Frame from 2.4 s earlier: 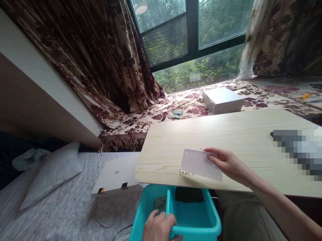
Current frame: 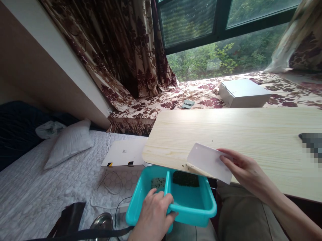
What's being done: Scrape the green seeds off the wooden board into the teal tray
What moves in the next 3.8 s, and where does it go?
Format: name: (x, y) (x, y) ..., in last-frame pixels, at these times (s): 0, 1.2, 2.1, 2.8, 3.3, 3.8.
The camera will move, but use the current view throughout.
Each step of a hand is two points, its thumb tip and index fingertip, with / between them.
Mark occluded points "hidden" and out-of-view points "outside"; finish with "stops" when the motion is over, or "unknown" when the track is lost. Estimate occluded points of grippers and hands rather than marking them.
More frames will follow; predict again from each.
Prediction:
translucent white plastic scraper: (209, 163) (240, 142) (223, 155) (224, 153) (224, 156) (224, 159)
teal two-compartment tray: (172, 195) (193, 206) stops
small cluster of green seeds: (185, 166) (201, 159) (200, 162) (199, 162) (199, 163) (199, 166)
left hand: (169, 209)/(171, 208) (188, 226)/(188, 219) stops
right hand: (219, 156)/(214, 152) (255, 138)/(248, 132) (231, 146)/(225, 144) (230, 144)/(225, 142) (231, 147)/(225, 144) (229, 148)/(223, 146)

